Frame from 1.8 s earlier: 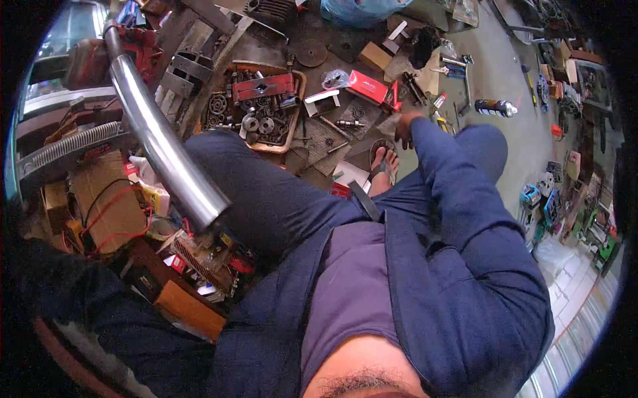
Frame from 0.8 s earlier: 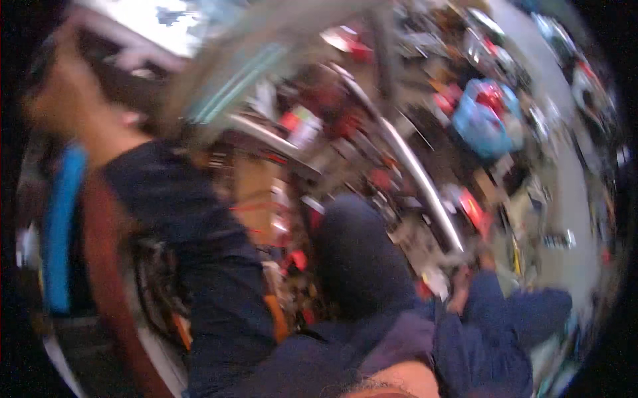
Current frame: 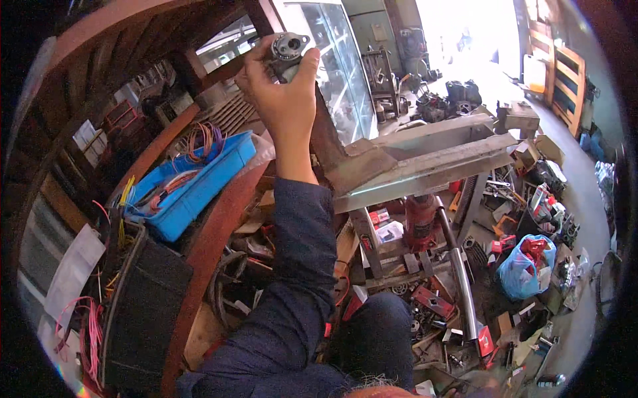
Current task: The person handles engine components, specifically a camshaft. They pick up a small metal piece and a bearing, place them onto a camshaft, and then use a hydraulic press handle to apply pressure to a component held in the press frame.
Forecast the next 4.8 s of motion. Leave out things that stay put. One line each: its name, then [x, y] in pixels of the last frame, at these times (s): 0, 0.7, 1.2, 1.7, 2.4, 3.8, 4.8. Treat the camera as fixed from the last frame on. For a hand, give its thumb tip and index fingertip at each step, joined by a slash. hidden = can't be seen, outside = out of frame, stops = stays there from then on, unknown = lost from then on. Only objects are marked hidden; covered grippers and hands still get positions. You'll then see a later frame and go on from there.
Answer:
steel camshaft with bearing: [287, 52] [275, 47] [271, 49] [267, 50] [285, 57] stops
steel try square: hidden hidden [453, 384] [576, 292] [406, 128] [338, 100] [340, 98]
left hand: [314, 56]/[277, 48] [298, 47]/[254, 43] unknown
right hand: [443, 228]/[448, 219] [479, 327]/[487, 321] [481, 390]/[481, 390] [588, 290]/[587, 292] [425, 129]/[419, 114] [370, 173]/[376, 146] [374, 175]/[380, 144]

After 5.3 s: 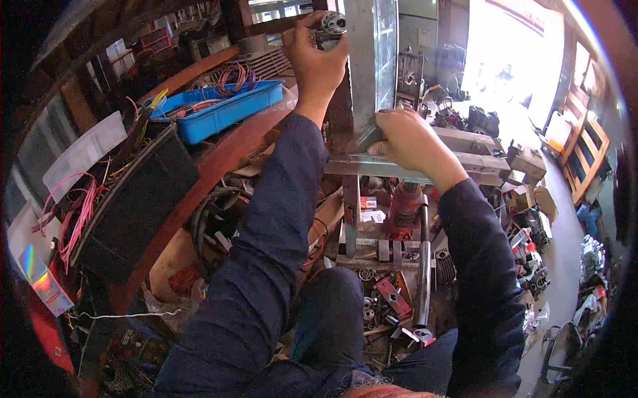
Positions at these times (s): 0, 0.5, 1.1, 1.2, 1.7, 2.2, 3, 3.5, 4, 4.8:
steel try square: [362, 75] [353, 73] [351, 74] [354, 74] [413, 90] [425, 129] hidden hidden hidden [433, 146]
right hand: [371, 152]/[387, 131] [365, 152]/[379, 134] [365, 154]/[379, 134] [367, 152]/[379, 133] [402, 129]/[429, 129] [426, 154]/[437, 144] [330, 37]/[342, 19] [332, 37]/[341, 19] [329, 36]/[340, 20] [383, 81]/[407, 66]

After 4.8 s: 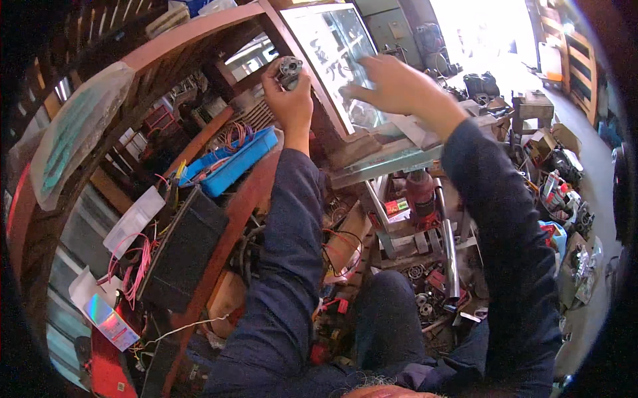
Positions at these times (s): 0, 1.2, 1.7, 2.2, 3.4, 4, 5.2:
steel try square: [415, 132] [405, 50] [329, 88] [330, 84] [338, 90] [338, 87] [324, 98]
left hand: [300, 70]/[280, 63] [310, 68]/[290, 61] [307, 69]/[290, 61] [308, 69]/[291, 60] [313, 68]/[292, 58] [313, 66]/[291, 56] [302, 70]/[285, 57]
right hand: [347, 96]/[365, 72] [406, 97]/[413, 100] [355, 146]/[366, 132] [366, 156]/[371, 134] [368, 155]/[377, 135] [369, 153]/[378, 135] [368, 154]/[365, 141]

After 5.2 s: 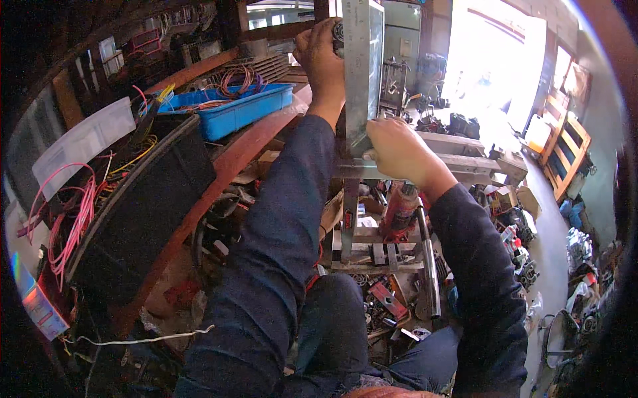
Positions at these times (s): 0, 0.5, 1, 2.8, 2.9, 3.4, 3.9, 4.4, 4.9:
steel camshaft with bearing: [339, 37] [341, 40] [334, 40] [337, 33] [319, 38] [337, 38] stops
steel try square: [357, 80] [423, 125] hidden hidden [422, 146] [439, 72] [371, 70] [371, 70] [371, 76]
left hand: [348, 43]/[340, 22] [356, 45]/[345, 27] [349, 45]/[338, 31] [355, 43]/[344, 28] [339, 46]/[326, 33] [352, 43]/[341, 31] [355, 42]/[346, 29] [354, 43]/[345, 28] [351, 39]/[342, 25]
right hand: [375, 152]/[377, 139] [439, 154]/[449, 136] [412, 124]/[422, 103] [363, 51]/[382, 33] [395, 112]/[412, 104] [430, 139]/[437, 120] [373, 146]/[387, 128] [374, 154]/[388, 132] [372, 153]/[387, 131]

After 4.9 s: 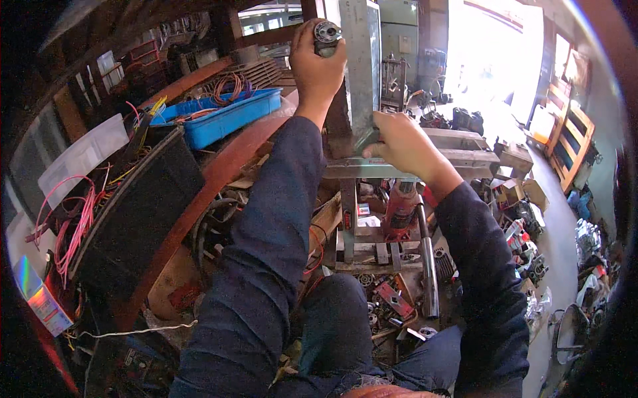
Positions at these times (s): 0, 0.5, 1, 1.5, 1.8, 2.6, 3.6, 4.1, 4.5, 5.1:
steel try square: [360, 75] [361, 78] [363, 79] [362, 78] [363, 78] [364, 79] [355, 78] [349, 79] [349, 81] [345, 82]
left hand: [336, 39]/[326, 26] [338, 40]/[328, 25] [342, 39]/[331, 25] [343, 41]/[329, 27] [343, 41]/[330, 26] [344, 41]/[331, 26] [352, 44]/[331, 26] [340, 43]/[328, 22] stops
right hand: [366, 153]/[380, 129] [365, 153]/[381, 128] [367, 153]/[382, 128] [366, 153]/[382, 130] [367, 152]/[383, 129] [368, 151]/[383, 128] [362, 153]/[375, 131] [364, 153]/[373, 130] [366, 148]/[371, 130] [363, 147]/[366, 131]

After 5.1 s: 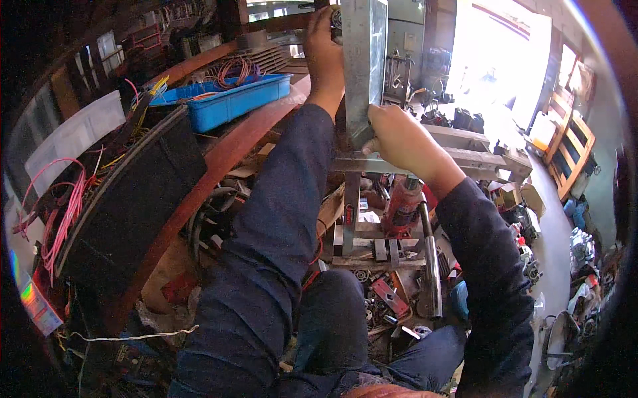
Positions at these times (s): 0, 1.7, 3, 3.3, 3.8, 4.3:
steel camshaft with bearing: [336, 23] [283, 43] [363, 254] [356, 252] [357, 244] [366, 241]
red metal plate: [390, 298] [390, 298] [387, 280] [388, 292] stops
small round metal piece: hidden hidden hidden hidden [366, 305] [402, 234]
left hand: [355, 33]/[337, 10] [313, 65]/[298, 52] [368, 240]/[365, 248] [354, 235]/[356, 245] [352, 232]/[358, 236] [370, 236]/[368, 235]
right hand: [371, 141]/[375, 124] outside [388, 287]/[387, 286] [370, 299]/[365, 289] [361, 311]/[363, 307] [394, 243]/[403, 233]

